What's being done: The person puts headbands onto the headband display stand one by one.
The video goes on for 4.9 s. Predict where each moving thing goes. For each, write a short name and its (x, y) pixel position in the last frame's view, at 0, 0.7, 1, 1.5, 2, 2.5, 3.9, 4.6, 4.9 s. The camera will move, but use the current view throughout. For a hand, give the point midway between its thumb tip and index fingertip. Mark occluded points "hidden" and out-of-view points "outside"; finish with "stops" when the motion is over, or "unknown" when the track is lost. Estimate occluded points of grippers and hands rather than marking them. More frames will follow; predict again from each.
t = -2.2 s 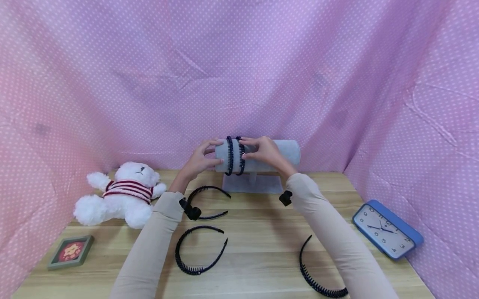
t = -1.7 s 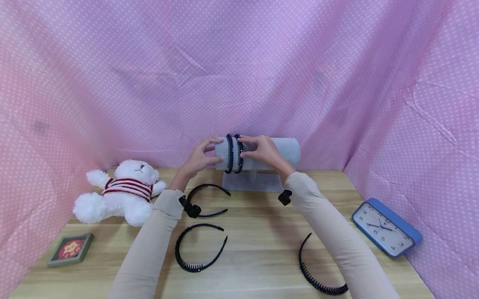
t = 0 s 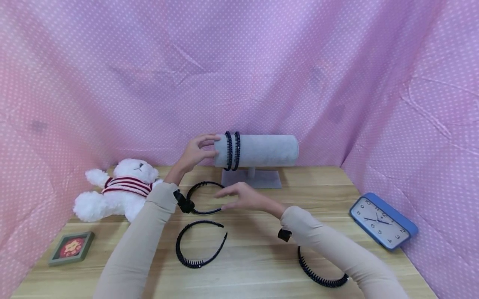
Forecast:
black toothed headband: (201, 244) (201, 244) (201, 244) (201, 245) (213, 252) (236, 247) (281, 212) (298, 194) (304, 189)
right hand: (215, 205) (196, 223) (192, 224) (183, 235) (193, 240) (218, 234) (289, 196) (310, 182) (317, 179)

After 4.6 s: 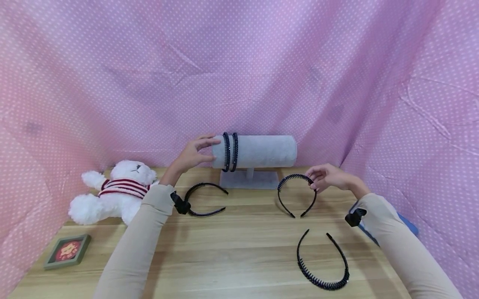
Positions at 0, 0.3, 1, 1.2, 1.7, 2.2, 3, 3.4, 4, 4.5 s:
black toothed headband: (296, 195) (303, 190) (309, 175) (308, 170) (306, 163) (304, 157) (297, 151) stops
right hand: (309, 183) (316, 180) (323, 170) (322, 166) (316, 160) (312, 153) (299, 146) (298, 146) (296, 147) (296, 142)

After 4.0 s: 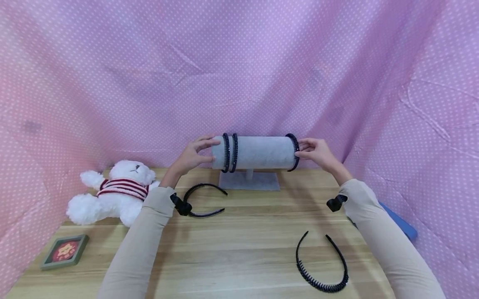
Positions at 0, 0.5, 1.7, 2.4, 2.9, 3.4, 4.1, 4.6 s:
black toothed headband: (295, 152) (294, 152) (284, 153) (270, 152) (261, 153) (253, 152) (249, 152) (245, 152)
right hand: (296, 148) (296, 144) (284, 144) (269, 145) (260, 144) (252, 144) unknown

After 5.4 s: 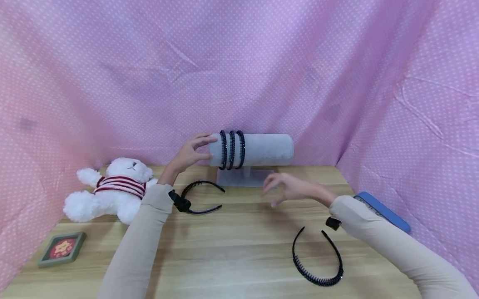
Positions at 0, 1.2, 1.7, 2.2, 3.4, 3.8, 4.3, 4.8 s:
black toothed headband: (317, 257) (318, 257) (314, 250) (310, 244) (303, 207) (305, 195) (310, 177) (310, 158)
right hand: (264, 203) (292, 256) (292, 243) (295, 226) (309, 192) (316, 183) (326, 172) (323, 159)

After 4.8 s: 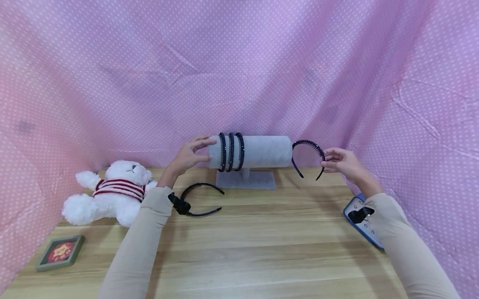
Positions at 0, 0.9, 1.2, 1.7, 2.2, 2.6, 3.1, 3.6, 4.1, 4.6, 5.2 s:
black toothed headband: (308, 159) (299, 148) (294, 149) (291, 151) (290, 151) (290, 152) (284, 152) (283, 153) (279, 152) (274, 152) (266, 152)
right hand: (321, 161) (303, 152) (297, 154) (293, 155) (292, 154) (289, 148) (288, 140) (286, 137) (280, 140) (274, 142) (266, 144)

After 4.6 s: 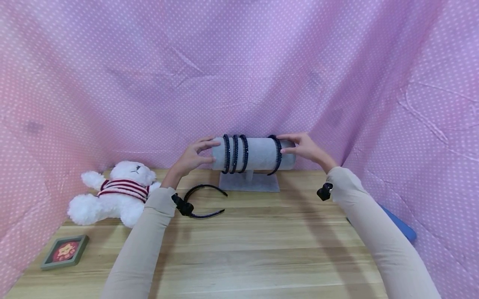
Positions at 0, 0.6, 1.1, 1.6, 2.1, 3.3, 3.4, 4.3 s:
black toothed headband: (278, 154) (270, 154) (262, 154) (257, 154) stops
right hand: (278, 144) (270, 146) (262, 147) (256, 147) (254, 147) (226, 188) (220, 195) (197, 217)

